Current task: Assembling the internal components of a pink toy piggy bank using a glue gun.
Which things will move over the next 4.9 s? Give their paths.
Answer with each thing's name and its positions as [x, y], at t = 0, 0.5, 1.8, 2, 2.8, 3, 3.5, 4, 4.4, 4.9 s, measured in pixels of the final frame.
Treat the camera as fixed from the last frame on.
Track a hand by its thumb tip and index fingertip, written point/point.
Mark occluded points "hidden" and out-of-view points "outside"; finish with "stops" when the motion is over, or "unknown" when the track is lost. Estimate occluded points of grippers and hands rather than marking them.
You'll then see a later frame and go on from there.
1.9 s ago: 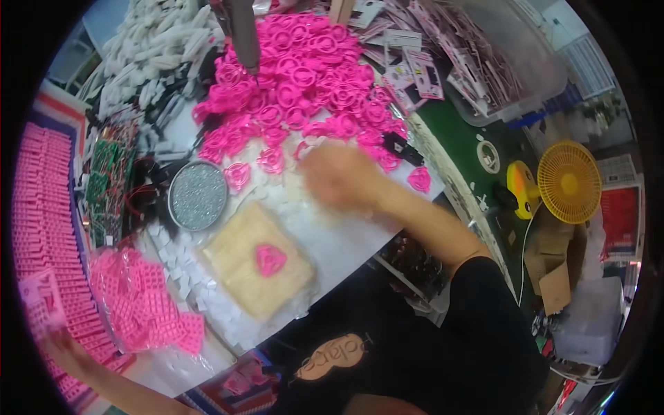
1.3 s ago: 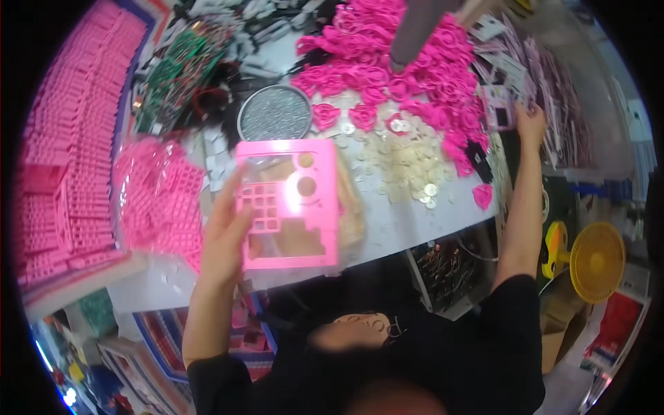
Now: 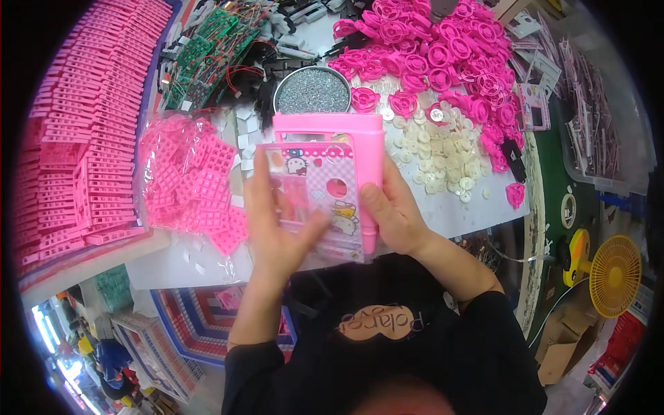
pink plastic front panel: [332, 182] [331, 189] [305, 170] [314, 160] [325, 162] [317, 167] [347, 193] [343, 187] stops
Hello Kitty printed card: [314, 200] [312, 202] [305, 187] [311, 179] [322, 181] [315, 182] [347, 193] [343, 186] stops
small white plastic disc: hidden hidden hidden hidden hidden hidden hidden hidden [402, 125] [356, 180]
left hand: [318, 212]/[252, 153] [321, 218]/[258, 160] [237, 169]/[259, 166] [237, 171]/[266, 170] [255, 188]/[275, 187] [249, 155]/[265, 147] [313, 245]/[326, 221] [351, 241]/[355, 203] [352, 238]/[358, 204] [353, 185]/[345, 196]
right hand: [362, 186]/[347, 152] [353, 201]/[346, 164] [349, 221]/[337, 196] [359, 215]/[343, 191] [362, 215]/[349, 190] [364, 210]/[349, 184] [384, 188]/[362, 153] [408, 147]/[402, 125] [410, 126]/[405, 115] [360, 181]/[358, 165]

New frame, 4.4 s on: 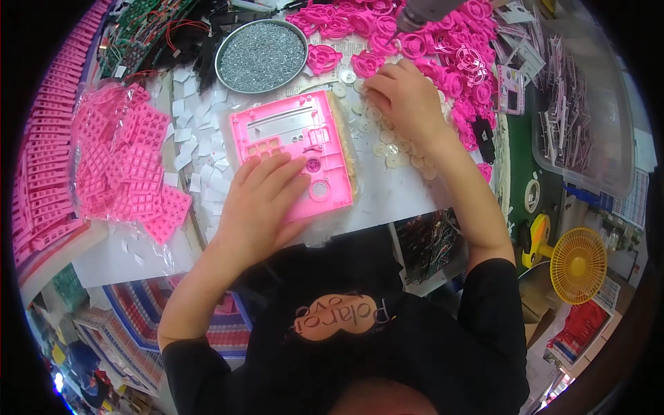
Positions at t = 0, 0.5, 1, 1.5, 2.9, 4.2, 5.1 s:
small white plastic disc: [365, 90] [308, 151] [315, 164] hidden [316, 163] stops
gray electric screwdriver: [425, 10] [425, 10] [425, 10] [425, 10] hidden [490, 150] [472, 129]
left hand: [301, 218]/[309, 179] [303, 158]/[293, 170] [299, 204]/[302, 173] [301, 203]/[302, 172] [277, 91]/[274, 88] [319, 210]/[316, 170] [301, 195]/[314, 166]
right hand: [373, 92]/[370, 80] [312, 153]/[311, 134] [324, 156]/[323, 151] [326, 157]/[327, 151] [528, 4]/outside [419, 165]/[405, 105] [372, 145]/[370, 99]

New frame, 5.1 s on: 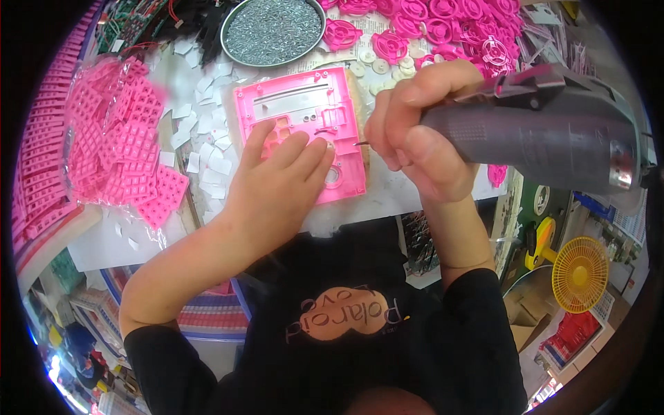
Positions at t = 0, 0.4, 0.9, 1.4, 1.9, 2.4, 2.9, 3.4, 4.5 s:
pink plastic front panel: [301, 140] [301, 140] [301, 140] [316, 128] [312, 127] [303, 138] stops
small white plastic disc: [329, 147] [329, 147] [337, 140] [348, 131] [340, 133] [334, 145] hidden hidden hidden
gray electric screwdriver: [514, 130] [513, 121] [433, 130] [510, 95] [554, 95] hidden hidden hidden hidden
pink button keypad: hidden hidden hidden hidden hidden hidden [162, 113] [259, 207] hidden
left hand: [310, 181]/[326, 150] [296, 177]/[322, 151] [296, 181]/[315, 163] [258, 168]/[271, 127] [286, 205]/[296, 192] [291, 221]/[310, 200] [151, 115]/[146, 98] [261, 201]/[238, 190] [184, 125]/[178, 110]
right hand: [406, 134]/[408, 80] [378, 135]/[383, 80] [317, 149]/[332, 121] [397, 105]/[376, 35] [476, 84]/[470, 31] [418, 98]/[469, 29] [325, 180]/[308, 133] [290, 200]/[264, 162] [293, 219]/[269, 144]

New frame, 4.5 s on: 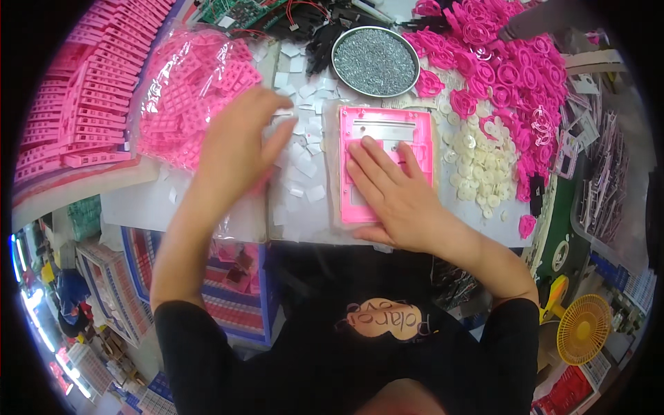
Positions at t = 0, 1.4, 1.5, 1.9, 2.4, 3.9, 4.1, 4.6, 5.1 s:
wired circuit board: hidden hidden hidden outside outside [302, 156] [305, 159] [297, 162] [307, 170]
left hand: [289, 122]/[285, 108] outside outside outside outside [297, 162]/[310, 142] [299, 169]/[314, 153] [295, 177]/[308, 145] [303, 177]/[319, 155]
right hand: [358, 231]/[356, 162] [357, 225]/[351, 167] [356, 226]/[350, 169] [355, 226]/[349, 172] [377, 197]/[368, 154] [426, 150]/[413, 145] [423, 168]/[413, 143] [373, 179]/[368, 175] [401, 147]/[402, 139]

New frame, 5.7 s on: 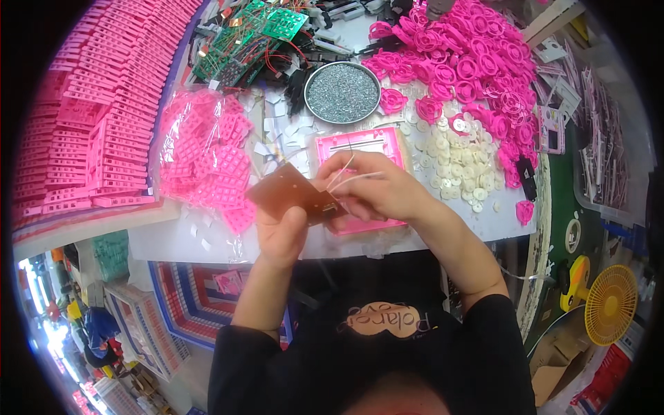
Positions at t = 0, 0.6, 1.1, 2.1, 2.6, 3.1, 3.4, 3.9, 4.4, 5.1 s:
gray electric screwdriver: outside outside outside outside outside outside outside [433, 44] [487, 191] [436, 121]
wired circuit board: [293, 195] [377, 258] [366, 220] [346, 180] stops
left hand: [287, 210]/[309, 175] [372, 270]/[388, 254] [365, 267]/[372, 234] [339, 223]/[333, 195] [350, 235]/[349, 196] [348, 99]/[343, 94] [342, 81]/[332, 78] [348, 92]/[338, 89] [368, 214]/[369, 205] [355, 205]/[348, 206]
right hand: [342, 168]/[330, 172] [451, 276]/[446, 211] [371, 217]/[354, 201] [349, 169]/[346, 149] [359, 213]/[353, 182] [354, 213]/[352, 182] [386, 155]/[381, 127] [426, 26]/[408, 9] [410, 215]/[426, 162] [357, 147]/[365, 126]

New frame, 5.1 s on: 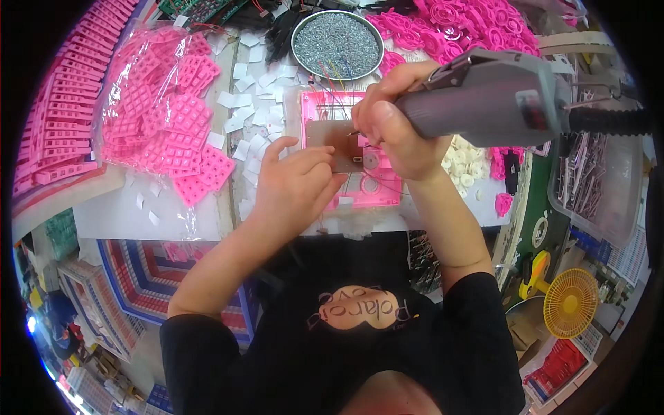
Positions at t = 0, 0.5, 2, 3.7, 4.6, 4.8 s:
gray electric screwdriver: [472, 104] [492, 104] [479, 147] [458, 10] stops
right hand: [366, 110]/[382, 86] [387, 110]/[391, 77] [358, 174]/[366, 130] [346, 173]/[343, 160] stops

